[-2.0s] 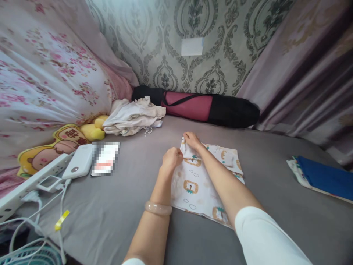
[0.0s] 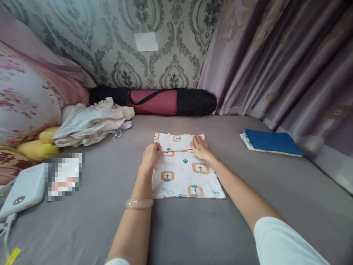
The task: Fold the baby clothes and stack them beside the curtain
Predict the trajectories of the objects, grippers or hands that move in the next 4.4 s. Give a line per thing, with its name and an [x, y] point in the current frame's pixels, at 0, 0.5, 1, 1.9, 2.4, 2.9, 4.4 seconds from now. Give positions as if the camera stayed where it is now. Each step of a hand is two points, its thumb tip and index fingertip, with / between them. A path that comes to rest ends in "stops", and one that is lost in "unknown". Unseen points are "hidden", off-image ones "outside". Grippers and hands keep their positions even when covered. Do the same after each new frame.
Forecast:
white lion-print baby garment: [184, 166] [183, 166] [184, 166] [184, 153] [183, 148] [183, 145] [181, 146]
left hand: [158, 149]/[161, 147] [170, 168]/[171, 167] [147, 199]/[154, 195] [156, 148]/[155, 152] [157, 135]/[160, 136] [159, 132]/[159, 132] [153, 155]/[149, 159]
right hand: [192, 142]/[195, 137] [220, 184]/[215, 183] [223, 198]/[216, 201] [218, 154]/[216, 157] [209, 136]/[207, 137] [206, 131]/[204, 132] [209, 156]/[211, 160]

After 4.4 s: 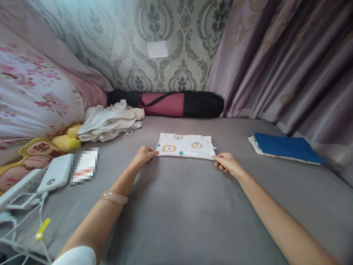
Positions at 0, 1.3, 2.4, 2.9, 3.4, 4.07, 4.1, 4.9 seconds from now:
left hand: [159, 153]/[155, 157] [179, 142]/[173, 135] [183, 144]/[181, 137] [178, 143]/[172, 137] [170, 143]/[166, 138] [156, 136]/[158, 135] [156, 136]/[157, 134] [146, 137]/[152, 134]
right hand: [213, 158]/[215, 161] [191, 144]/[191, 137] [189, 147]/[188, 139] [197, 145]/[199, 137] [203, 145]/[205, 139] [176, 141]/[177, 134] [174, 141]/[176, 133] [158, 143]/[161, 136]

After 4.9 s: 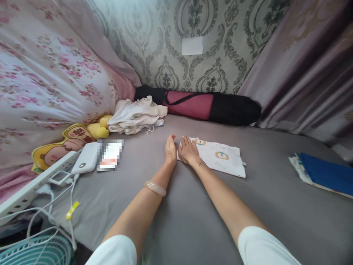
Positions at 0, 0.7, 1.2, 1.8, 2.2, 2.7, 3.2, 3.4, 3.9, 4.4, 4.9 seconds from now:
white lion-print baby garment: [210, 155] [210, 155] [210, 156] [208, 156] [220, 166] [300, 221] outside outside outside outside outside
left hand: [169, 138]/[174, 135] [186, 147]/[180, 144] [186, 147]/[177, 147] [187, 151]/[183, 149] unknown
right hand: [179, 146]/[182, 138] [215, 157]/[218, 150] [245, 161]/[246, 164] [231, 159]/[233, 156] [252, 176]/[254, 174] outside outside outside outside outside outside

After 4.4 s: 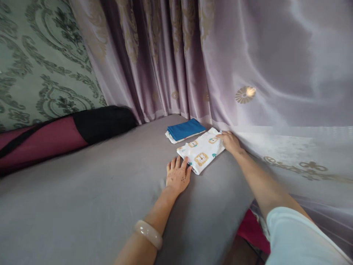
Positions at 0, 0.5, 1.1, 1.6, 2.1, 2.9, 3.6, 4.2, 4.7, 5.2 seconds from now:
white lion-print baby garment: [202, 149] [200, 149] [110, 210] stops
white baby cardigan with bear: outside outside outside outside outside outside outside outside [3, 237] [45, 200]
left hand: [190, 167]/[186, 158] [189, 166]/[185, 156] [187, 165]/[184, 157] [176, 163]/[178, 156] [83, 203]/[81, 191] outside outside outside [3, 205]/[11, 194] outside
right hand: [223, 140]/[215, 136] [212, 137]/[211, 131] [206, 138]/[207, 135] [188, 153]/[185, 144] unknown

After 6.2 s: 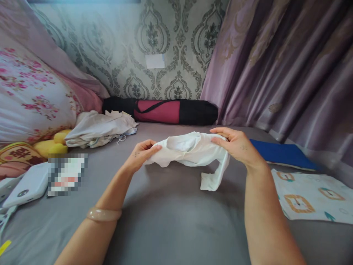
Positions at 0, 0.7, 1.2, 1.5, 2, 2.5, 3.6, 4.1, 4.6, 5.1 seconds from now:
white baby cardigan with bear: [189, 151] [184, 153] [184, 154] [182, 147] [191, 203] [191, 154] [197, 143] [198, 152] [193, 133] [193, 141]
left hand: [161, 147]/[158, 150] [158, 145]/[159, 147] [158, 142]/[155, 142] [154, 123]/[150, 120] [145, 120]/[143, 114] [142, 101]/[144, 103] [147, 98]/[149, 98] [148, 92]/[149, 93] [147, 94]/[148, 96] [144, 87]/[145, 91]
right hand: [212, 139]/[209, 132] [211, 139]/[211, 139] [212, 138]/[207, 138] [224, 129]/[220, 123] [234, 119]/[237, 118] [247, 101]/[235, 102] [253, 104]/[243, 103] [257, 95]/[249, 93] [241, 90]/[236, 94] [282, 61]/[259, 63]

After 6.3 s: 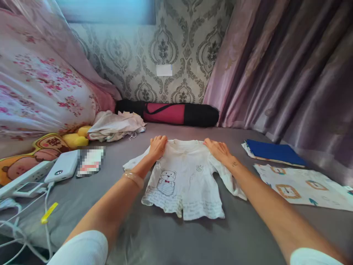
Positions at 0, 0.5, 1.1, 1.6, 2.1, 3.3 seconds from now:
white baby cardigan with bear: [184, 177] [184, 174] [183, 166] [182, 164] [181, 163] [180, 159]
left hand: [167, 141]/[167, 142] [170, 140]/[169, 141] [170, 137]/[170, 137] [169, 135]/[168, 136] [174, 135]/[175, 134] [209, 147]/[204, 143]
right hand: [204, 144]/[205, 146] [202, 146]/[203, 147] [200, 142]/[200, 142] [198, 140]/[198, 141] [216, 140]/[215, 148] [241, 147]/[240, 147]

